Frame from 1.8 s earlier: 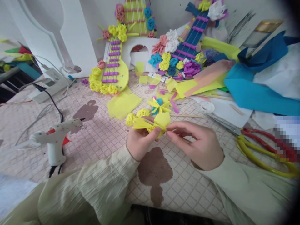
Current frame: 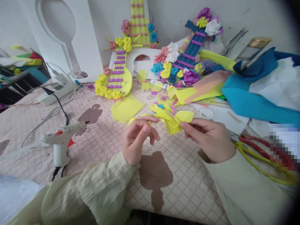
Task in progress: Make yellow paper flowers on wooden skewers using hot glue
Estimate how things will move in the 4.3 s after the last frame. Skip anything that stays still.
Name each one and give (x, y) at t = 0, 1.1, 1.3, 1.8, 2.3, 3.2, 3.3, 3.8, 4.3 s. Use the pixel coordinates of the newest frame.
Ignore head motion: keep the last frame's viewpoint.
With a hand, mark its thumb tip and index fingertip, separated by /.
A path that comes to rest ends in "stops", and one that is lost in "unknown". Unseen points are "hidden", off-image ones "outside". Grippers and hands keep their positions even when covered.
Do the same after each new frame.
yellow paper flower on a wooden skewer: (172, 121) (186, 112) (189, 111) (183, 142) (180, 147) stops
short wooden stick: hidden hidden hidden hidden hidden hidden hidden (207, 104) (213, 107)
left hand: (147, 127)/(152, 132) (165, 139)/(163, 143) (167, 144)/(165, 144) (169, 149)/(167, 147) (171, 149)/(168, 147) (166, 145)/(167, 143) (164, 142)/(164, 139) (134, 137)/(137, 132) (64, 155)/(62, 149)

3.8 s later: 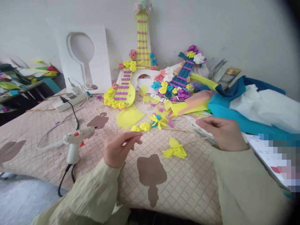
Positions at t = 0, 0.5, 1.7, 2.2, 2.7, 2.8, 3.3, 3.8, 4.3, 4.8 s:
yellow paper flower on a wooden skewer: (175, 149) (175, 149) (166, 134) (163, 125) (152, 125) (150, 124) (153, 123) (161, 125) (162, 138) (162, 138)
short wooden stick: (192, 116) (199, 119) (184, 132) (182, 129) (173, 135) (175, 134) (189, 126) (173, 116) (170, 127) (169, 127)
left hand: (138, 138)/(140, 135) (82, 151)/(81, 146) (161, 137)/(162, 127) (165, 129)/(165, 127) (160, 125)/(157, 125) (157, 123)/(155, 124) (158, 124)/(157, 123) (146, 120)/(146, 113) (165, 137)/(163, 139) (164, 135)/(163, 137)
right hand: (197, 121)/(198, 122) (201, 120)/(202, 123) (184, 137)/(184, 136) (181, 132)/(181, 132) (173, 136)/(173, 137) (175, 135)/(175, 137) (184, 127)/(183, 128) (167, 119)/(169, 125) (166, 134)/(166, 136) (166, 133)/(166, 137)

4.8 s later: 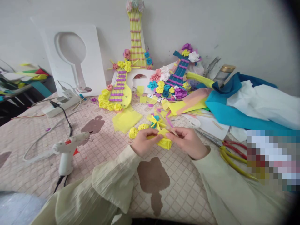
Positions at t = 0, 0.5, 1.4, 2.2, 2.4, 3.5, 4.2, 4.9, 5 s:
yellow paper flower on a wooden skewer: (162, 140) (159, 141) (156, 143) (160, 146) (161, 147) (161, 145) (160, 144) (158, 141) (158, 141)
short wooden stick: (169, 128) (158, 134) (162, 134) (162, 136) (162, 136) (161, 137) (159, 138) (156, 138) (156, 138)
right hand: (166, 135)/(166, 139) (173, 135)/(170, 136) (169, 137)/(168, 137) (165, 138)/(163, 141) stops

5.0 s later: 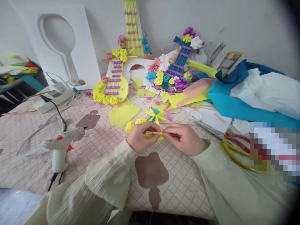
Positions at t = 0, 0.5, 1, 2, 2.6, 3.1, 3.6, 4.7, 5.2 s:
yellow paper flower on a wooden skewer: (156, 136) (157, 138) (157, 137) (155, 133) (155, 132) (153, 130) (151, 134) (147, 135) (148, 135)
white hot glue gun: (60, 145) (60, 145) (60, 145) (60, 145) (60, 145) (64, 143) (93, 193) (144, 175) (145, 176)
left hand: (159, 135)/(160, 132) (158, 133)/(161, 133) (158, 133)/(161, 132) (154, 126)/(157, 124) (48, 180)/(35, 184) (74, 151)/(71, 153) (112, 183)/(112, 180) (139, 174)/(141, 172) (140, 174)/(142, 170)
right hand: (165, 134)/(162, 137) (164, 135)/(160, 136) (166, 135)/(162, 137) (166, 133)/(162, 137) (168, 132)/(166, 137) (168, 132)/(167, 138) (165, 135)/(166, 143) (162, 139)/(158, 140) (163, 139)/(158, 140)

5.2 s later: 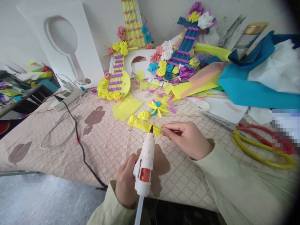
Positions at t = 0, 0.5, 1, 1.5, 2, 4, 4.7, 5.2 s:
yellow paper flower on a wooden skewer: (148, 128) (148, 127) (148, 127) (148, 127) (148, 127) (150, 125) (152, 122) (150, 125)
white hot glue gun: (145, 166) (147, 167) (149, 168) (150, 169) (150, 169) (77, 141) stops
left hand: (141, 164)/(143, 161) (142, 166)/(143, 167) (145, 166)/(144, 171) stops
right hand: (162, 130)/(158, 132) (162, 130)/(159, 135) (162, 130)/(158, 132) (163, 130)/(158, 132) (163, 130)/(158, 129) (164, 128)/(161, 130) (170, 125)/(174, 136) (168, 125)/(164, 125)

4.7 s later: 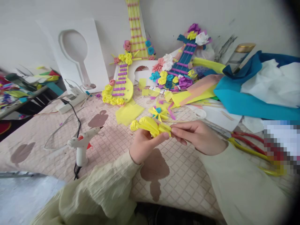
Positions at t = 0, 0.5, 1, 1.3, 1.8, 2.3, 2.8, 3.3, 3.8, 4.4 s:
yellow paper flower on a wooden skewer: (154, 127) (152, 130) (151, 129) (150, 128) (150, 129) (151, 130) (151, 131) (148, 133) (147, 139) (147, 143)
short wooden stick: hidden hidden hidden hidden hidden hidden hidden (150, 130) (147, 141) (147, 145)
left hand: (168, 135)/(167, 130) (165, 136)/(164, 134) (163, 135)/(162, 134) (163, 134)/(162, 133) (162, 135)/(162, 132) (163, 136)/(162, 133) (163, 137)/(162, 130) (162, 139)/(161, 128) (161, 143)/(159, 130) (160, 145)/(157, 140)
right hand: (170, 131)/(174, 141) (168, 131)/(164, 130) (168, 131)/(164, 131) (168, 132)/(164, 130) (168, 132)/(164, 133) (168, 132)/(165, 132) (167, 133)/(165, 132) (167, 135)/(166, 132) (171, 139)/(161, 141) (169, 142)/(162, 140)

